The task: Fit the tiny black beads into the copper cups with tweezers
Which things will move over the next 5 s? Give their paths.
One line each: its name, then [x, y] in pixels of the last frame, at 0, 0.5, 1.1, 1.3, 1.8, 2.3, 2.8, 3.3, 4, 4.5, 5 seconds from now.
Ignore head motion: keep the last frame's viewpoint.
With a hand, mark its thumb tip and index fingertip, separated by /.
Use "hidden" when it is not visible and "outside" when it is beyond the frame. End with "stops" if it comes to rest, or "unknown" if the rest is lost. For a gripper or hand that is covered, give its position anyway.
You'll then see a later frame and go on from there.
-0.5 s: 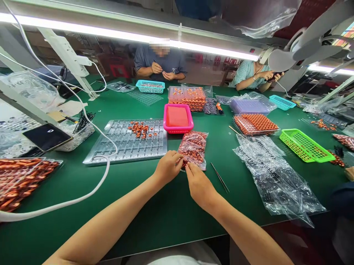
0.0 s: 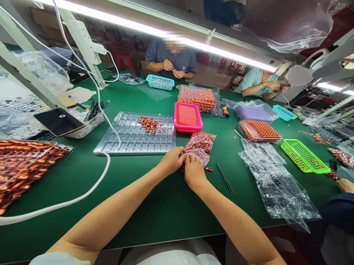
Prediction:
metal tweezers: [225, 178] [225, 178] [225, 178] [225, 178] [225, 178] [224, 176] [246, 202] [235, 208] [226, 215] stops
pile of copper cups: [186, 164] [181, 174] [186, 176] stops
small copper cup: hidden hidden hidden hidden hidden hidden [182, 186] [189, 192] [200, 200] stops
left hand: [185, 154]/[186, 156] [172, 169]/[178, 169] [172, 187]/[174, 184] [175, 186]/[177, 184] [178, 183]/[179, 183] [175, 182]/[178, 182] [179, 186]/[182, 186] [203, 201]/[204, 200] [202, 200]/[205, 201] [201, 203]/[206, 201] [202, 204]/[206, 201]

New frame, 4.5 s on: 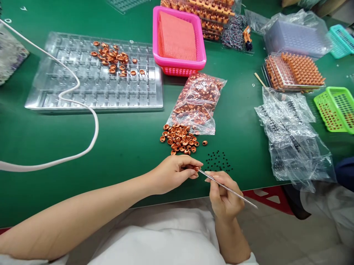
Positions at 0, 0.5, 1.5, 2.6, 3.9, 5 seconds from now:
metal tweezers: [228, 188] [229, 189] [243, 179] [229, 169] [229, 167] [218, 192]
left hand: [197, 172]/[204, 168] [199, 173]/[204, 168] [195, 172]/[199, 169] [194, 169]/[197, 166] [194, 170]/[195, 168] [194, 171]/[196, 169]
right hand: [212, 181]/[214, 179] [212, 181]/[214, 179] [226, 175]/[228, 173] [220, 168]/[214, 166] [219, 165]/[213, 164] [206, 180]/[203, 179]

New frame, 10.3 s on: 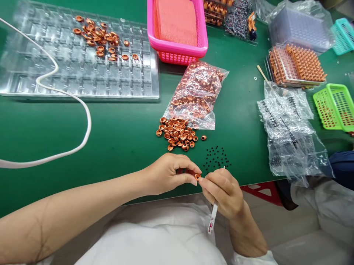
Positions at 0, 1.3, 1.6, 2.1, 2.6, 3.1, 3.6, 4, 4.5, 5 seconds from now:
metal tweezers: [217, 200] [235, 203] [252, 193] [236, 188] [219, 191] [237, 188] [228, 187] [228, 187] [224, 191] [221, 199]
small copper cup: [197, 177] [199, 178] [199, 175] [195, 168] [193, 162] [194, 165] stops
left hand: [198, 181]/[200, 178] [200, 184]/[202, 181] [198, 178]/[201, 176] [194, 172]/[197, 171] [192, 164]/[194, 164] [193, 167]/[197, 165] stops
right hand: [204, 185]/[198, 181] [215, 186]/[213, 180] [260, 199]/[231, 182] [230, 190]/[225, 183] [207, 188]/[204, 184] [215, 182]/[219, 179] [209, 181]/[210, 177] [209, 180]/[210, 177] [207, 182]/[208, 179] [204, 183]/[202, 181]

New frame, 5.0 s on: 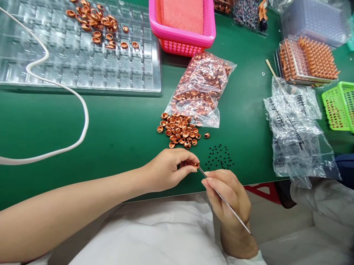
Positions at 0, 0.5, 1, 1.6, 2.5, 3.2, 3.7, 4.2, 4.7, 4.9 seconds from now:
metal tweezers: [225, 201] [227, 200] [226, 201] [227, 200] [210, 208] [231, 195] [226, 196] [216, 199] [214, 204] [213, 205]
small copper cup: [196, 166] [197, 166] [197, 166] [197, 166] [195, 164] [197, 164] [200, 173] [200, 180] [201, 183] [200, 184]
left hand: [195, 167]/[198, 167] [195, 167]/[198, 166] [196, 168]/[199, 167] [195, 168]/[199, 167] [193, 165]/[196, 166] [196, 166]/[199, 166] [199, 174]/[203, 174] [199, 182]/[204, 186] [200, 183]/[205, 188] [199, 184]/[204, 189]
right hand: [207, 183]/[205, 182] [208, 184]/[209, 183] [208, 185]/[208, 184] [208, 184]/[209, 183] [205, 194]/[197, 186] [212, 183]/[214, 182] [222, 184]/[216, 177] [211, 194]/[200, 189] [213, 201]/[199, 191] [216, 206]/[198, 193]

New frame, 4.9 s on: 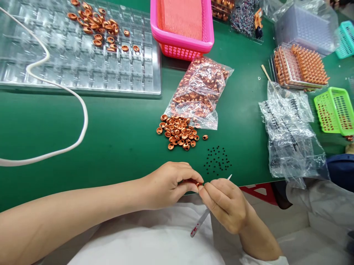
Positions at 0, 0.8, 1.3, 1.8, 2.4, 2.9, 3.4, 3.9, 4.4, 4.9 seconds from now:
metal tweezers: [211, 205] [205, 202] [209, 196] [212, 195] [213, 178] [225, 182] [245, 180] [238, 182] [233, 180] [232, 182]
left hand: [197, 185]/[203, 190] [192, 185]/[197, 190] [196, 182]/[199, 186] [196, 181]/[199, 182] [192, 164]/[196, 162] [190, 161]/[190, 163] [195, 168]/[193, 166] stops
right hand: [214, 206]/[196, 194] [200, 194]/[194, 196] [202, 190]/[196, 190] [205, 189]/[199, 185] [207, 175]/[203, 168] [218, 179]/[216, 173] [240, 179]/[231, 174] [225, 179]/[226, 172] [221, 176]/[220, 171] [220, 177]/[220, 172]

